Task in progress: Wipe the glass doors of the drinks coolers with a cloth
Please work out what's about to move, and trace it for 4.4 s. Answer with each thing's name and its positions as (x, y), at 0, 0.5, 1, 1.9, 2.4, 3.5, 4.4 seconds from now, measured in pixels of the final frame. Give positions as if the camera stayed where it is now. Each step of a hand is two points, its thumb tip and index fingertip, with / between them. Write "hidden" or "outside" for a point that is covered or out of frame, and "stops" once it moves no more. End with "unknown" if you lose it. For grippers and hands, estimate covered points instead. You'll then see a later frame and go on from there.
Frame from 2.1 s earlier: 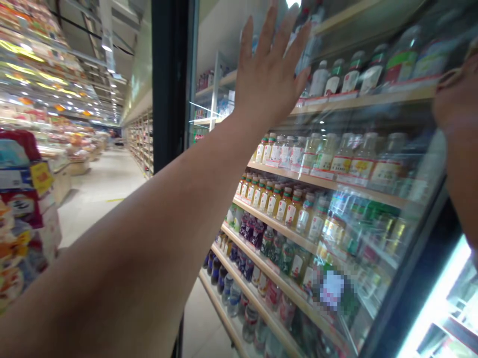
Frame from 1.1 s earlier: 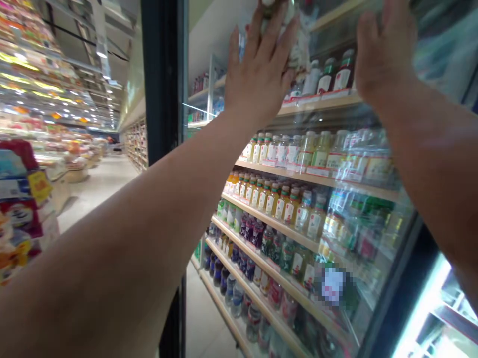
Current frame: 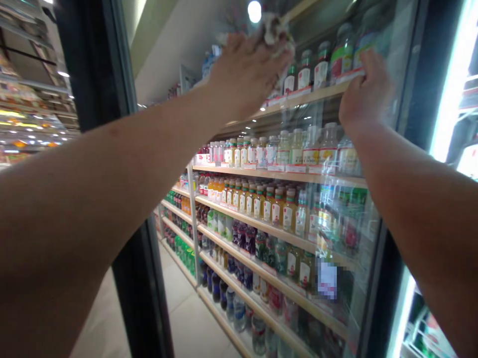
white cloth with red-brown pattern: (269, 42) (271, 41) (284, 61) (292, 131) (297, 129) (265, 143) (269, 133)
left hand: (275, 78)/(287, 53) (281, 81)/(289, 52) (291, 97)/(299, 70) (286, 165)/(301, 138) (291, 165)/(306, 141) (265, 173)/(280, 147) (278, 160)/(282, 135)
right hand: (359, 82)/(355, 54) (340, 71)/(362, 48) (343, 89)/(352, 63) (348, 93)/(350, 69) (348, 99)/(351, 72) (334, 102)/(336, 77) (332, 109)/(341, 83)

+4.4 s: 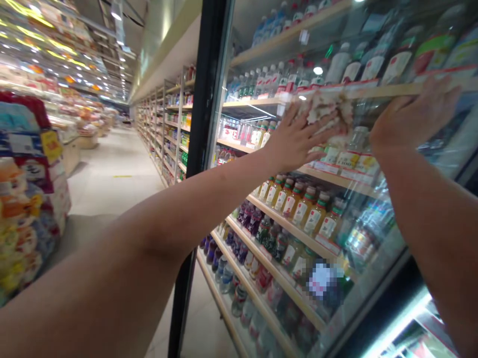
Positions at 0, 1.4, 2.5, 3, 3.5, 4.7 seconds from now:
white cloth with red-brown pattern: (327, 117) (309, 43) (353, 81) (326, 104) (407, 51) (367, 105)
left hand: (327, 148)/(339, 124) (323, 77)/(323, 46) (357, 81)/(299, 70) (299, 125)/(305, 104) (314, 83)/(335, 28) (309, 84)/(319, 38)
right hand: (403, 109)/(427, 80) (413, 100)/(440, 70) (373, 44)/outside (335, 104)/(324, 81) (393, 71)/(408, 35) (363, 105)/(351, 79)

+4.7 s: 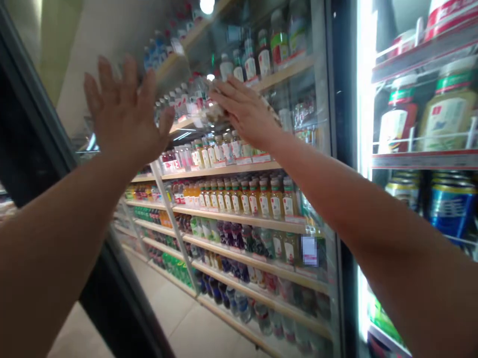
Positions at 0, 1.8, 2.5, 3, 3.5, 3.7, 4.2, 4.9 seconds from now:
white cloth with red-brown pattern: (235, 107) (280, 122) (249, 68) (240, 65) (288, 77) (204, 70) (252, 49) (187, 114)
left hand: (169, 112)/(153, 71) (156, 186)/(139, 146) (163, 257)/(137, 235) (161, 253)/(128, 237) (161, 250)/(133, 233) (163, 249)/(135, 233) (162, 249)/(133, 234) (163, 254)/(136, 234)
right hand: (231, 109)/(208, 93) (285, 137)/(282, 107) (247, 86)/(237, 62) (239, 87)/(221, 48) (285, 86)/(278, 50) (198, 79)/(188, 45) (246, 57)/(247, 37) (192, 124)/(173, 100)

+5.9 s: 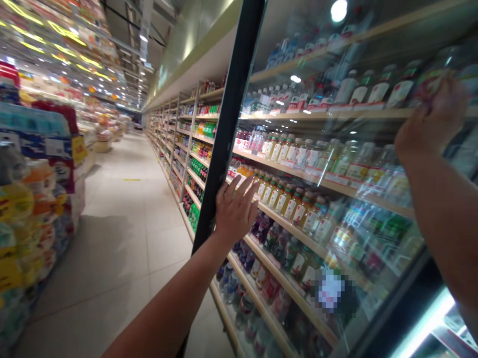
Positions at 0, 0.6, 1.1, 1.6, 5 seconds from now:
white cloth with red-brown pattern: (432, 92) (374, 158) (387, 134) (376, 115) hidden
left hand: (259, 201)/(261, 183) (323, 127)/(331, 92) (324, 136)/(328, 93) (321, 134)/(323, 96) (316, 129)/(321, 96)
right hand: (414, 113)/(441, 78) (369, 173)/(371, 150) (374, 151)/(379, 128) (367, 133)/(369, 107) unknown

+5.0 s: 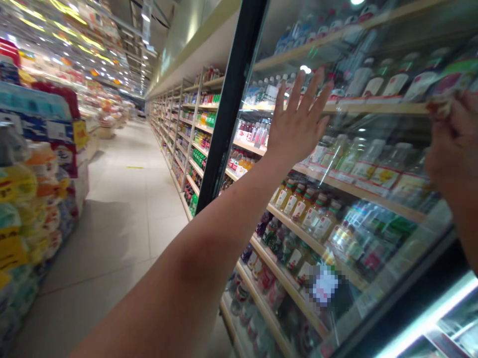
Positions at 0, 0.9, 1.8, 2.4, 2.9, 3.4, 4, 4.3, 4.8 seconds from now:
white cloth with red-brown pattern: hidden (413, 82) (435, 86) (420, 130) (399, 125) (375, 119) (376, 91) (377, 76) (342, 108)
left hand: (325, 120)/(334, 82) (327, 137)/(333, 85) (330, 114)/(330, 83) (332, 129)/(337, 81) (326, 126)/(336, 80) (325, 130)/(343, 82) (321, 142)/(351, 86) (335, 123)/(346, 71) (326, 141)/(345, 126)

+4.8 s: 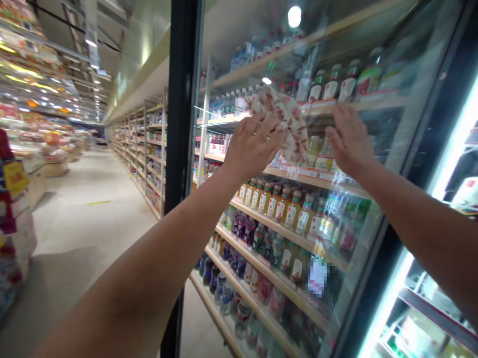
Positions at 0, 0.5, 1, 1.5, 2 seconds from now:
white cloth with red-brown pattern: (280, 119) (286, 123) (272, 100) (258, 98) (238, 72)
left hand: (275, 149)/(288, 134) (276, 135)/(281, 124) (273, 116)/(291, 99) (269, 120)/(274, 97) (261, 91)/(255, 65)
right hand: (325, 131)/(326, 106) (324, 149)/(332, 122) (327, 149)/(333, 121) (336, 154)/(330, 131) (335, 154)/(330, 131)

